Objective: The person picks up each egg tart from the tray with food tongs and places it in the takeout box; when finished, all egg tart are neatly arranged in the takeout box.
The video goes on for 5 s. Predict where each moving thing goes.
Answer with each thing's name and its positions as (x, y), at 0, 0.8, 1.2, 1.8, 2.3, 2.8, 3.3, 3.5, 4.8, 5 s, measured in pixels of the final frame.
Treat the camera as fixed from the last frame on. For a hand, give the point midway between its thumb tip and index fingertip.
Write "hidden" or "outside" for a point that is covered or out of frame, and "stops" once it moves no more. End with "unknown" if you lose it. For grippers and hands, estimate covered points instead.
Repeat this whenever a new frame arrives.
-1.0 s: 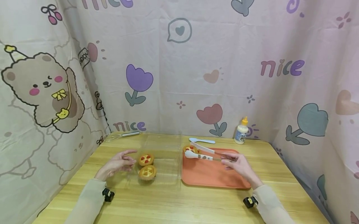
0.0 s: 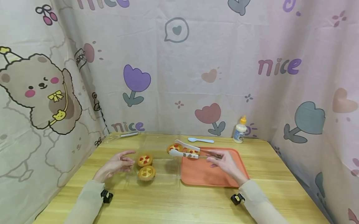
white-tipped food tongs: (198, 154) (187, 155) (183, 156) (185, 157) (183, 157) (182, 157) (187, 153) (192, 151) (213, 148) (213, 148)
egg tart with red topping: (174, 149) (166, 155) (163, 158) (164, 161) (162, 161) stops
right hand: (204, 157) (190, 157) (186, 157) (187, 158) (186, 158) (184, 158) (190, 154) (195, 152) (217, 151) (218, 151)

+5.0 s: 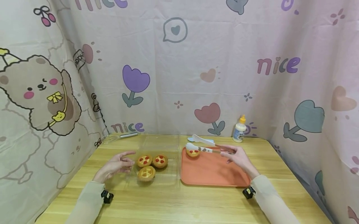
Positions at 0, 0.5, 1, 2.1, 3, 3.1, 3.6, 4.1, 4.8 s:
white-tipped food tongs: (213, 148) (214, 150) (215, 151) (212, 153) (211, 152) (211, 152) (210, 151) (206, 154) (196, 159)
egg tart with red topping: (193, 152) (193, 152) (193, 152) (193, 151) (192, 151) (191, 151) (188, 148) (181, 152) (173, 161)
right hand: (218, 151) (219, 153) (220, 154) (217, 156) (217, 155) (216, 155) (216, 155) (212, 157) (202, 161)

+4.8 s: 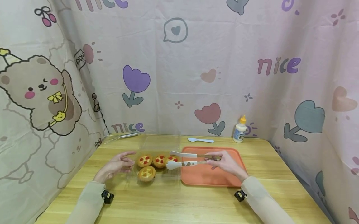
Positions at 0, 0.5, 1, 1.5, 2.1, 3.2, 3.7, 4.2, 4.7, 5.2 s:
white-tipped food tongs: (196, 159) (191, 162) (189, 161) (188, 160) (191, 159) (206, 155) (217, 155) (229, 153) (240, 152) (249, 152)
egg tart with red topping: (173, 161) (167, 167) (166, 170) stops
right hand: (203, 161) (195, 162) (193, 160) (192, 159) (195, 158) (211, 157) (223, 157) (237, 156) (247, 156) (255, 157)

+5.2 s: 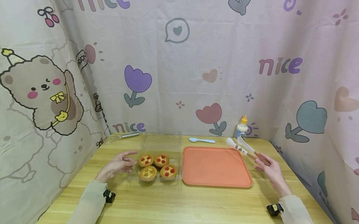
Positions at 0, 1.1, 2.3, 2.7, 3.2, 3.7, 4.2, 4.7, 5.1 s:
white-tipped food tongs: (250, 152) (260, 157) (259, 163) stops
left hand: (131, 159) (131, 159) (131, 159) (130, 159) (130, 159) (132, 157) (132, 154) (133, 151) (133, 149)
right hand: (256, 157) (265, 163) (263, 172) (262, 173) (262, 167) (247, 164) (218, 163) (193, 159) (182, 154)

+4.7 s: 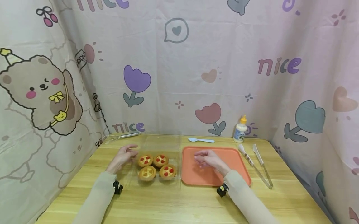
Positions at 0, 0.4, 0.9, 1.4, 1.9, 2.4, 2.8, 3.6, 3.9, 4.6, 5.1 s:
left hand: (133, 151) (132, 149) (135, 147) (135, 145) (134, 144) (135, 147) (135, 148) (134, 150) (130, 152) (130, 153) (128, 159)
right hand: (192, 159) (181, 154) (176, 148) (176, 148) (178, 144) (176, 149) (176, 151) (176, 151) (176, 151) (178, 151) (177, 161)

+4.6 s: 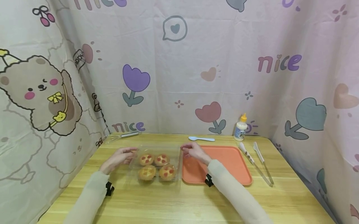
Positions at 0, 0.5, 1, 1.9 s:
left hand: (131, 153) (128, 159) (126, 164) (126, 166)
right hand: (178, 150) (177, 160) (176, 166) (176, 168)

